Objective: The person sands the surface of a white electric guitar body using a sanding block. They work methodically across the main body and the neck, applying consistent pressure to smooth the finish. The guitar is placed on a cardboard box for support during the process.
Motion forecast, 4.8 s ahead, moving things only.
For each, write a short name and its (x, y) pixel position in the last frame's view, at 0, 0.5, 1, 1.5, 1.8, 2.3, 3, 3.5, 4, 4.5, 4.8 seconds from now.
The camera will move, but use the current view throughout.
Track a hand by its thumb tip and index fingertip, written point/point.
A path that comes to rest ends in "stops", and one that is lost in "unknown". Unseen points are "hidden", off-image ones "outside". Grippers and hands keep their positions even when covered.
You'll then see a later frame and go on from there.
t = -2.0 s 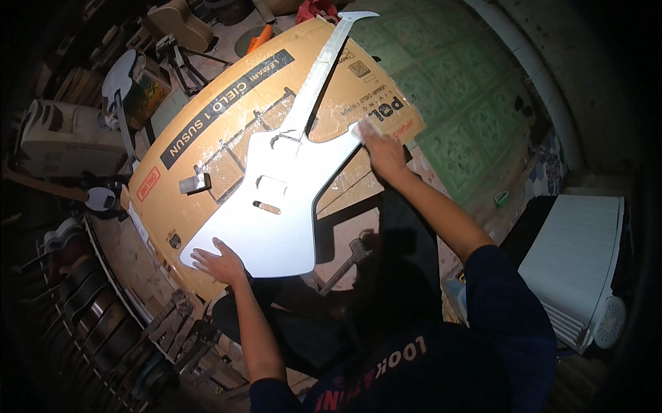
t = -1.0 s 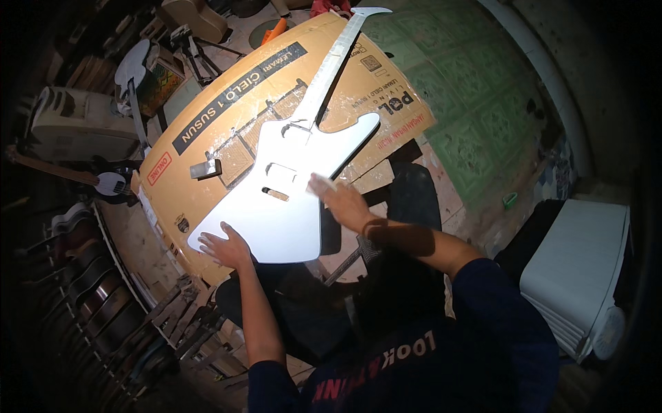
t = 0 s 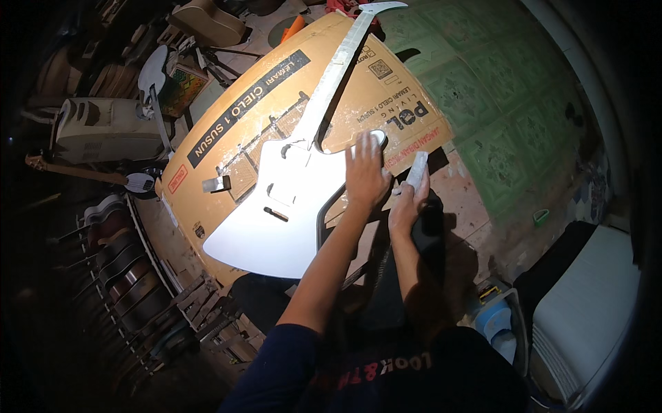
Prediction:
pale grey sandpaper sheet: (417, 170) (402, 166) (324, 211) (248, 222) (215, 234) (245, 244) (305, 275) (307, 279) (304, 281) (297, 278) (290, 270)
dark rectangular sanding block: (216, 184) (216, 184) (216, 184) (216, 184) (216, 181) (259, 229) (311, 285) (312, 292) (302, 296) (292, 294) (281, 287)
left hand: (388, 168)/(372, 138) (331, 189)/(299, 169) (218, 244)/(211, 254) (242, 230)/(244, 227) (215, 236)/(214, 234) (242, 250)/(238, 235) (304, 289)/(293, 269) (303, 287)/(294, 269) (298, 288)/(291, 270) (291, 282)/(287, 265) (281, 274)/(278, 257)
right hand: (404, 185)/(419, 164) (394, 184)/(400, 161) (331, 219)/(327, 205) (255, 205)/(251, 190) (236, 176)/(229, 158) (271, 243)/(268, 199) (306, 299)/(301, 252) (311, 269)/(303, 254) (304, 274)/(295, 264) (291, 270)/(288, 259) (286, 265)/(280, 254)

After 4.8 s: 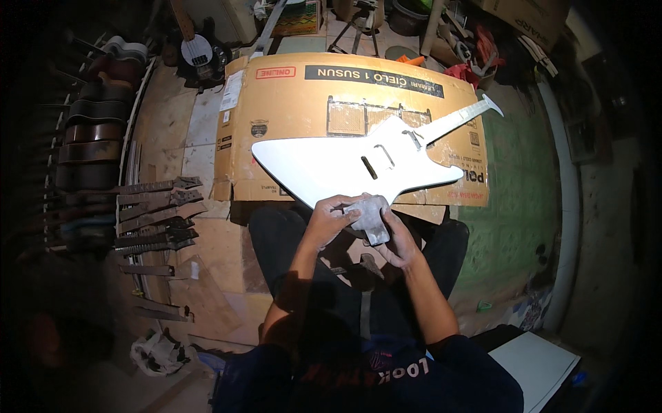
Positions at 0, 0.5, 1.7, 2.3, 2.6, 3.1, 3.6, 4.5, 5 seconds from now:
pale grey sandpaper sheet: (370, 217) (365, 203) (320, 178) (300, 136) (305, 180) (290, 175) (278, 160) (311, 168) (310, 145)
dark rectangular sanding block: (374, 223) (357, 199) (307, 173) (287, 135) (289, 177) (275, 172) (264, 159) (292, 163) (294, 140)
left hand: (361, 216)/(361, 201) (318, 172)/(307, 152) (265, 149)/(263, 145) (263, 151)/(261, 147) (262, 157)/(259, 150) (261, 160)/(259, 152) (255, 156)/(263, 149) (264, 153)/(261, 149) (264, 154)/(259, 151)
right hand: (383, 208)/(363, 200) (361, 219)/(359, 194) (325, 186)/(309, 174) (304, 151)/(290, 137) (313, 189)/(292, 179) (300, 185)/(280, 175) (291, 173)/(270, 162) (320, 179)/(302, 164) (315, 160)/(303, 143)

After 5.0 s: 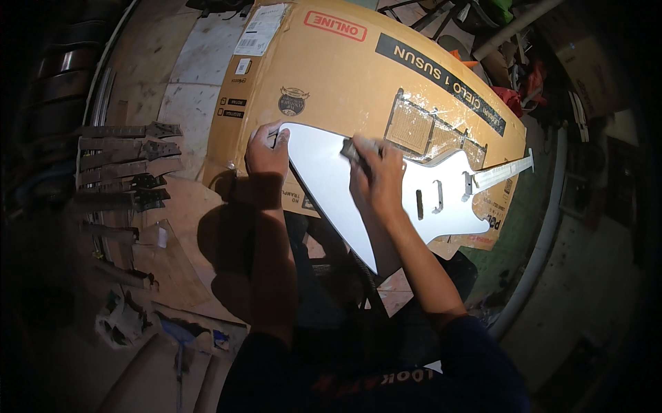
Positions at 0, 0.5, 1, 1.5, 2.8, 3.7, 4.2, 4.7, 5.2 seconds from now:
pale grey sandpaper sheet: (361, 151) (344, 134) (329, 164) (357, 215) (350, 220) (367, 245) (378, 231) (387, 233) (404, 243)
dark rectangular sanding block: (353, 150) (335, 134) (322, 163) (348, 212) (342, 218) (360, 244) (371, 230) (380, 231) (397, 241)
left hand: (284, 132)/(277, 124) (286, 131)/(280, 124) (285, 131)/(279, 123) (294, 129)/(282, 120) (297, 129)/(279, 124) (292, 125)/(273, 121) (290, 124)/(273, 121) (290, 123)/(272, 121) (360, 152)/(337, 123)
right hand: (360, 171)/(353, 146) (339, 153)/(333, 128) (334, 188)/(321, 165) (359, 222)/(351, 204) (351, 229)/(339, 214) (366, 255)/(357, 244) (378, 243)/(370, 229) (381, 245)/(377, 234) (402, 255)/(397, 243)

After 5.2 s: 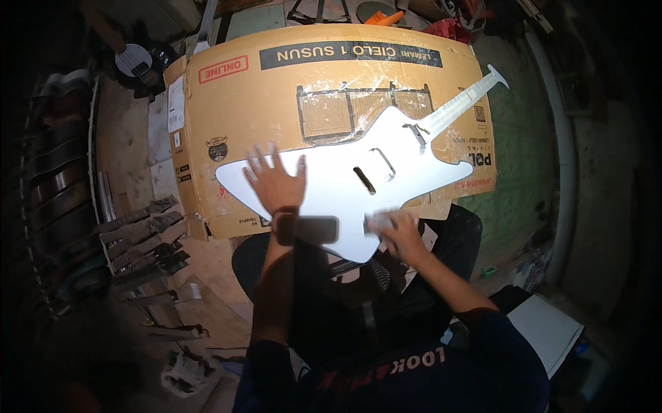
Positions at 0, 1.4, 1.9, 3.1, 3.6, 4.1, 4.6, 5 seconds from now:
pale grey sandpaper sheet: (380, 222) (398, 170) (360, 148) (348, 166) (361, 151) (395, 118) (387, 134) (395, 162)
dark rectangular sanding block: (372, 223) (392, 172) (355, 149) (343, 167) (356, 152) (390, 117) (381, 136) (390, 164)
left hand: (299, 158)/(269, 143) (321, 159)/(292, 146) (323, 159)/(294, 146) (317, 158)/(295, 147) (312, 158)/(293, 147) stops
right hand: (384, 234)/(370, 225) (397, 182)/(393, 167) (359, 162)/(354, 139) (348, 181)/(340, 159) (358, 166)/(351, 147) (389, 129)/(392, 107) (379, 146)/(377, 128) (389, 172)/(389, 157)

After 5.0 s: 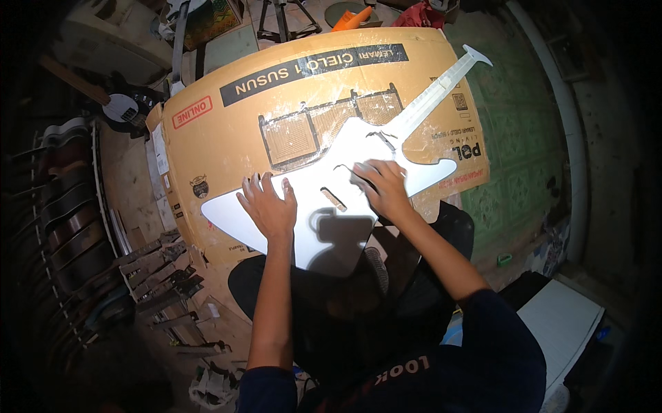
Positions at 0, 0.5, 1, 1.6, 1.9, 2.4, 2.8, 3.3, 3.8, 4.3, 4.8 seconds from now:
pale grey sandpaper sheet: (364, 172) (362, 135) (337, 159) (320, 175) (337, 167) (385, 183) (399, 160) (388, 174) (370, 202) (385, 192) (401, 180)
dark rectangular sanding block: (359, 176) (357, 138) (332, 161) (315, 177) (332, 168) (379, 183) (394, 160) (384, 174) (365, 202) (381, 192) (397, 181)
right hand: (361, 183)/(356, 168) (360, 149)/(355, 129) (338, 174)/(330, 155) (326, 180)/(314, 167) (338, 184)/(327, 162) (382, 198)/(378, 177) (397, 174)/(397, 152) (381, 185)/(380, 172) (374, 199)/(371, 195) (388, 199)/(388, 187) (396, 193)/(404, 175)

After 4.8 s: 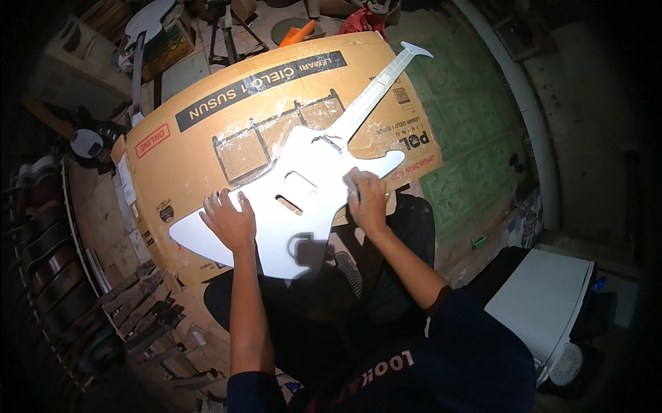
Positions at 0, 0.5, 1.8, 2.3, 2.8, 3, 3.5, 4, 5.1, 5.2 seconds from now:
pale grey sandpaper sheet: (355, 179) (396, 151) (384, 161) (358, 167) (347, 167) (297, 247) (301, 237) (324, 209) (432, 146) (426, 156)
dark rectangular sanding block: (351, 181) (391, 153) (380, 163) (353, 169) (343, 168) (292, 248) (296, 238) (319, 209) (431, 147) (424, 154)
left hand: (239, 197)/(223, 192) (241, 197)/(224, 192) (238, 196)/(223, 192) (241, 194)/(224, 190) (240, 195)/(223, 191) (241, 195)/(224, 190) (239, 194)/(224, 189) (234, 197)/(218, 192) (244, 226)/(211, 227) (277, 222)/(242, 219)
right hand: (351, 191)/(357, 173) (387, 167)/(392, 145) (376, 174)/(380, 158) (355, 183)/(355, 163) (344, 182)/(340, 169) (310, 222)/(305, 214) (303, 236)/(301, 228) (330, 214)/(322, 202) (425, 148)/(439, 139) (420, 154)/(433, 148)

